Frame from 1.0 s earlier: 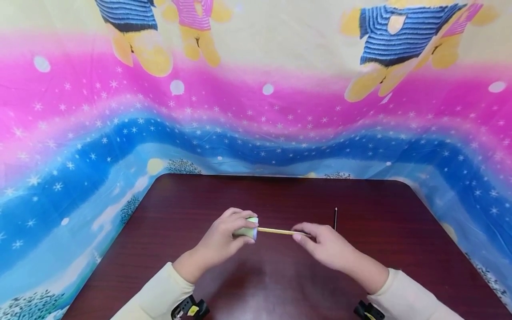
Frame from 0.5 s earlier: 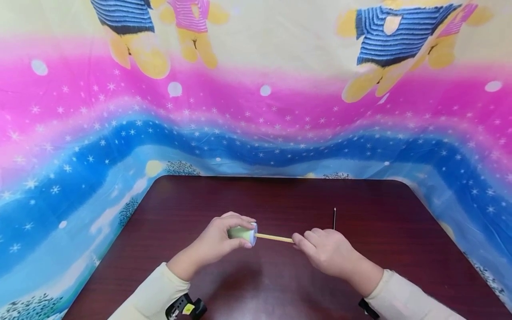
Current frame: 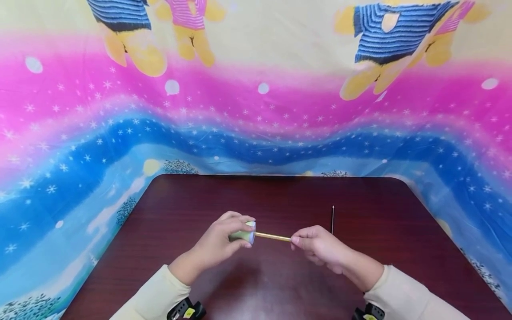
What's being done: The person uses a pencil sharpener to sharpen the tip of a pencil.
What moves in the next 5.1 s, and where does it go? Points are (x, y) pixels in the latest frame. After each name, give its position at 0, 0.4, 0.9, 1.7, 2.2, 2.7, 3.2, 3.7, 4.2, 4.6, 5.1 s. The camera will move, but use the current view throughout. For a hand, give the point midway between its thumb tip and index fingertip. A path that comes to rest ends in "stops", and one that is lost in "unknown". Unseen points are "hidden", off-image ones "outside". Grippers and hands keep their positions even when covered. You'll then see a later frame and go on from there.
right hand: (293, 247) (292, 237) (292, 250) (294, 233) (294, 248) (296, 251) (297, 237) (294, 252) (292, 232) (290, 245) (292, 230)

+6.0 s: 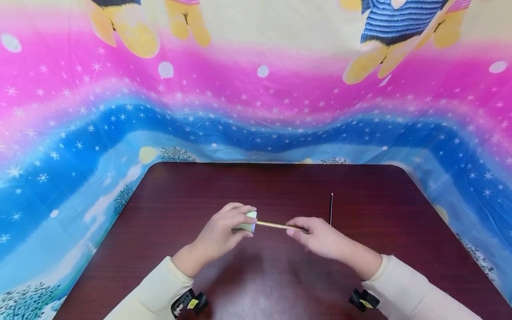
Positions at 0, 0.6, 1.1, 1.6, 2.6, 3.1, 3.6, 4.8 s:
green pencil sharpener: (246, 221) (245, 223) (246, 222) (235, 215) (236, 218) (241, 220) (244, 221) (246, 222)
yellow pencil: (280, 227) (279, 229) (278, 227) (279, 221) (293, 206) (293, 206) (289, 209) (290, 213)
left hand: (257, 230) (256, 232) (256, 230) (248, 222) (247, 221) (253, 223) (256, 223) (258, 225)
right hand: (287, 236) (294, 238) (292, 231) (300, 228) (305, 218) (301, 217) (298, 219) (312, 213)

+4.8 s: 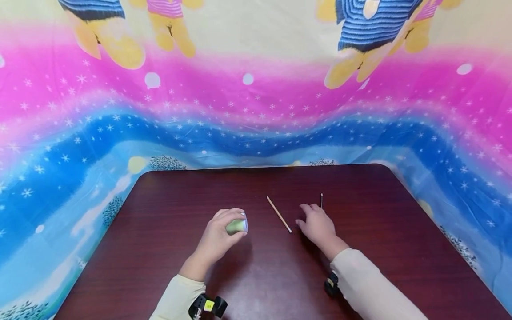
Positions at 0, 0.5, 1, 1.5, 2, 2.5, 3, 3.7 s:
black pencil: (322, 205) (322, 205) (322, 213) (322, 213) (323, 212) (320, 209) (310, 215) (280, 232)
right hand: (302, 214) (319, 216) (324, 215) (329, 218) (331, 219) (330, 217) (323, 220) (297, 235)

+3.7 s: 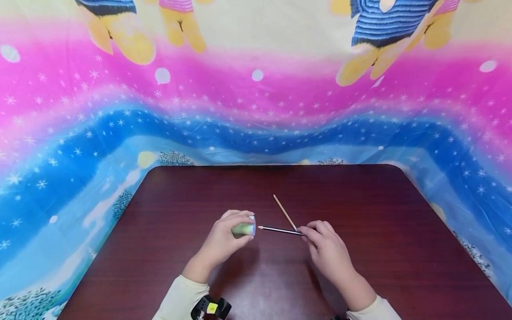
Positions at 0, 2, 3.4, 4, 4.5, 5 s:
black pencil: (286, 232) (280, 234) (279, 227) (280, 234) (274, 225) (277, 230)
right hand: (304, 235) (291, 238) (291, 226) (291, 243) (288, 226) (289, 233)

